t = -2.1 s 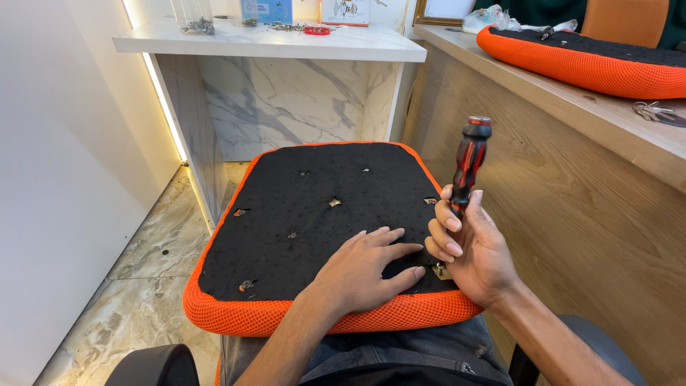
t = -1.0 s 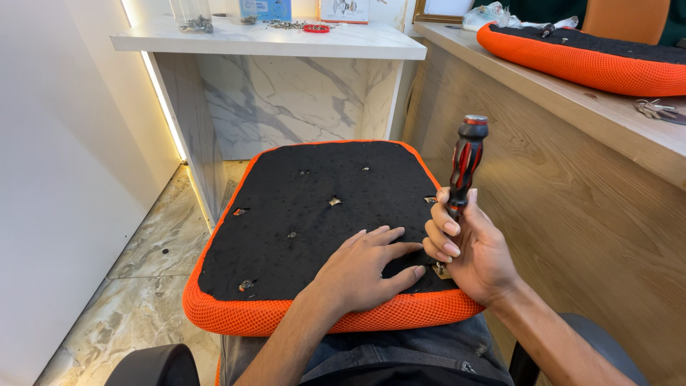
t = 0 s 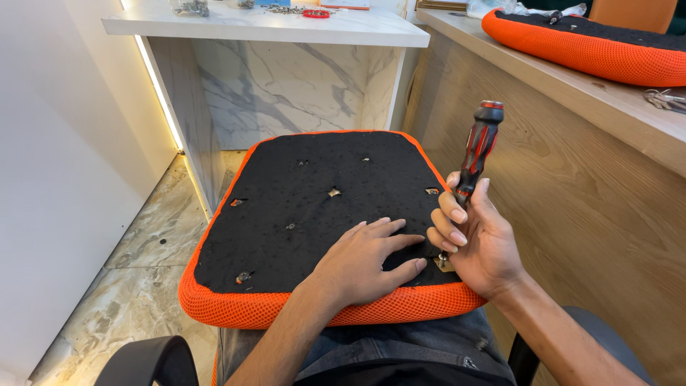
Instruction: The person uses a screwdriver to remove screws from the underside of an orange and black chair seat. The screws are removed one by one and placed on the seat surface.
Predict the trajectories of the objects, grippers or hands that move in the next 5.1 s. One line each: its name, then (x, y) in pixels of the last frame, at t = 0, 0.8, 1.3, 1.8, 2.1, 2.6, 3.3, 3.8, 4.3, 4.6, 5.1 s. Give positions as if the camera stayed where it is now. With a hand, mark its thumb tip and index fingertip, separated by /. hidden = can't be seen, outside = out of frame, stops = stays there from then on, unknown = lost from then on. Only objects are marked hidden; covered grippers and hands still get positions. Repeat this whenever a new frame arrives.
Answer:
red and black screwdriver: (468, 178) (472, 176) (472, 173) (476, 175) (473, 175) (463, 171) (473, 179) (478, 180) (474, 174) (475, 174) (482, 174)
left hand: (421, 266)/(416, 239) (422, 265)/(417, 239) (448, 272)/(442, 251) (454, 267)/(443, 256) (453, 268)/(443, 256) (454, 266)/(444, 256) (454, 259)/(449, 252) stops
right hand: (489, 174)/(450, 183) (491, 172)/(449, 183) (495, 179)/(456, 174) (498, 169)/(460, 175) (495, 174)/(458, 175) (460, 175)/(438, 151) (504, 133)/(460, 156) (542, 134)/(465, 142) (513, 152)/(459, 167) (500, 175)/(459, 175) (506, 168)/(466, 182)

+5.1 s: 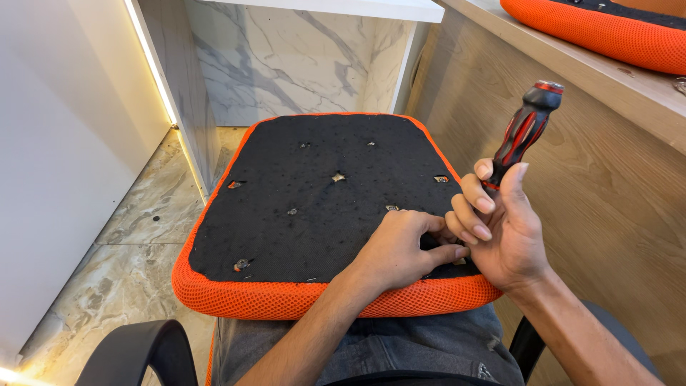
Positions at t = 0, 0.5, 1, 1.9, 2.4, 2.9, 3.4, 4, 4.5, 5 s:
red and black screwdriver: (502, 166) (498, 165) (502, 165) (491, 162) (498, 164) (494, 161) (499, 164) (495, 161) (483, 167) (487, 170)
left hand: (465, 255)/(458, 245) (464, 259)/(448, 251) (462, 262)/(452, 250) (458, 262)/(446, 250) (465, 260)/(451, 248) (457, 261)/(441, 252) (463, 261)/(449, 249) (459, 262)/(443, 251) (461, 263)/(448, 253) (461, 264)/(444, 249)
right hand: (529, 160)/(483, 175) (525, 167)/(482, 167) (526, 156)/(488, 173) (520, 166)/(475, 167) (517, 156)/(478, 167) (524, 167)/(479, 171) (517, 156)/(479, 170) (522, 166)/(472, 157) (502, 172)/(456, 162) (515, 174)/(468, 166)

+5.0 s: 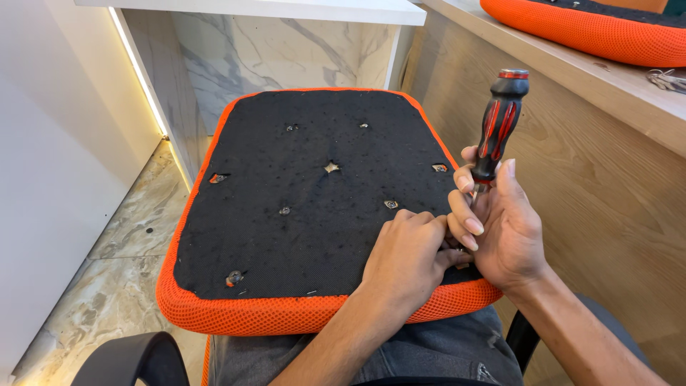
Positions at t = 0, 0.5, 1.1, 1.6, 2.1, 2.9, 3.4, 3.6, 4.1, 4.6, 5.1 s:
red and black screwdriver: (488, 159) (491, 162) (499, 164) (500, 166) (500, 167) (498, 166) (499, 164) (484, 164) (495, 165) (492, 168) (495, 170)
left hand: (465, 260)/(446, 245) (461, 251)/(451, 235) (467, 248)/(462, 245) (469, 251)/(460, 244) (466, 250)/(455, 245) (466, 253)/(455, 248) (462, 257)/(452, 248) (462, 262)/(448, 252) stops
right hand: (517, 161)/(467, 155) (526, 161)/(491, 137) (536, 160)/(486, 160) (532, 155)/(485, 166) (522, 151)/(489, 183) (524, 156)/(482, 165) (527, 154)/(489, 179) (526, 167)/(469, 165) (512, 159)/(476, 173) (523, 171)/(473, 180) (516, 171)/(479, 179)

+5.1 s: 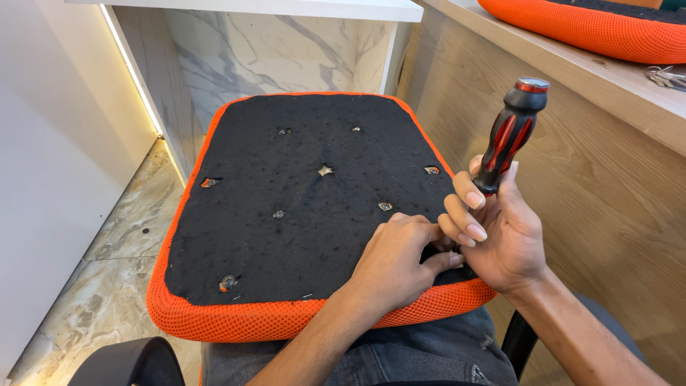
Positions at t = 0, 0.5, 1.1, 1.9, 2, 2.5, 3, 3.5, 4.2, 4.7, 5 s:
red and black screwdriver: (494, 167) (513, 300) (545, 231) (490, 171) (484, 170) (466, 182) (460, 186) (458, 186) (456, 187) (470, 184) (469, 185)
orange and black chair seat: (320, 202) (320, 202) (320, 202) (320, 202) (320, 202) (320, 202) (320, 202) (320, 202) (324, 205) (344, 204) (351, 205)
silver screw: (453, 252) (445, 247) (444, 248) (443, 249) (441, 248) (438, 245) (386, 220) (340, 198) (344, 205) stops
left hand: (458, 263)/(449, 252) (451, 257)/(443, 248) (453, 245)/(448, 232) (446, 250)/(453, 244) (440, 248)/(447, 242) (435, 243)/(436, 235) (369, 206)/(370, 200) (347, 200)/(347, 198) (250, 182)/(195, 178) (275, 190)/(227, 173) (284, 196)/(238, 176)
right hand: (516, 168)/(478, 176) (548, 166)/(472, 177) (492, 172)/(471, 178) (524, 154)/(476, 163) (517, 155)/(472, 155) (482, 160)/(458, 162) (469, 166)/(446, 169) (465, 168)/(449, 171) (471, 165)/(454, 175) (483, 162)/(466, 171) (483, 162)/(463, 165)

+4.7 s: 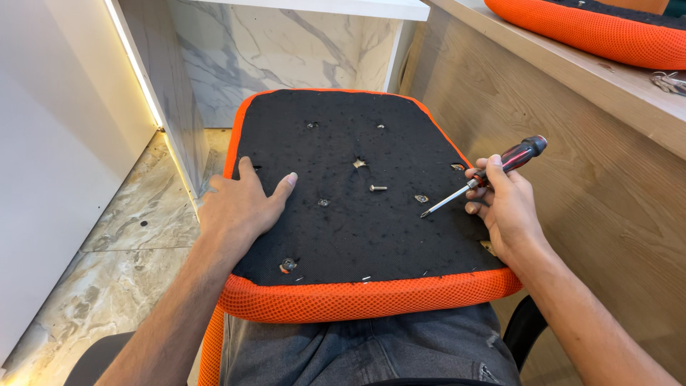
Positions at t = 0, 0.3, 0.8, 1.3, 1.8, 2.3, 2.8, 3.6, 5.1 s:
red and black screwdriver: (482, 178) (481, 179) (485, 174) (413, 181) (332, 185) (324, 193) (319, 198) (307, 189) (300, 187)
left hand: (291, 178)/(241, 160) (301, 185)/(253, 164) (338, 224)/(288, 168) (299, 271)/(303, 239) (291, 280)/(298, 256) (294, 281)/(298, 266) (295, 279)/(297, 265) (296, 281)/(291, 269) (286, 277)/(302, 255)
right hand: (496, 156)/(478, 166) (497, 156)/(475, 160) (500, 159)/(482, 150) (420, 171)/(408, 152) (329, 174)/(318, 150) (325, 186)/(308, 150) (319, 197)/(301, 165) (309, 174)/(292, 171) (344, 109)/(283, 158)

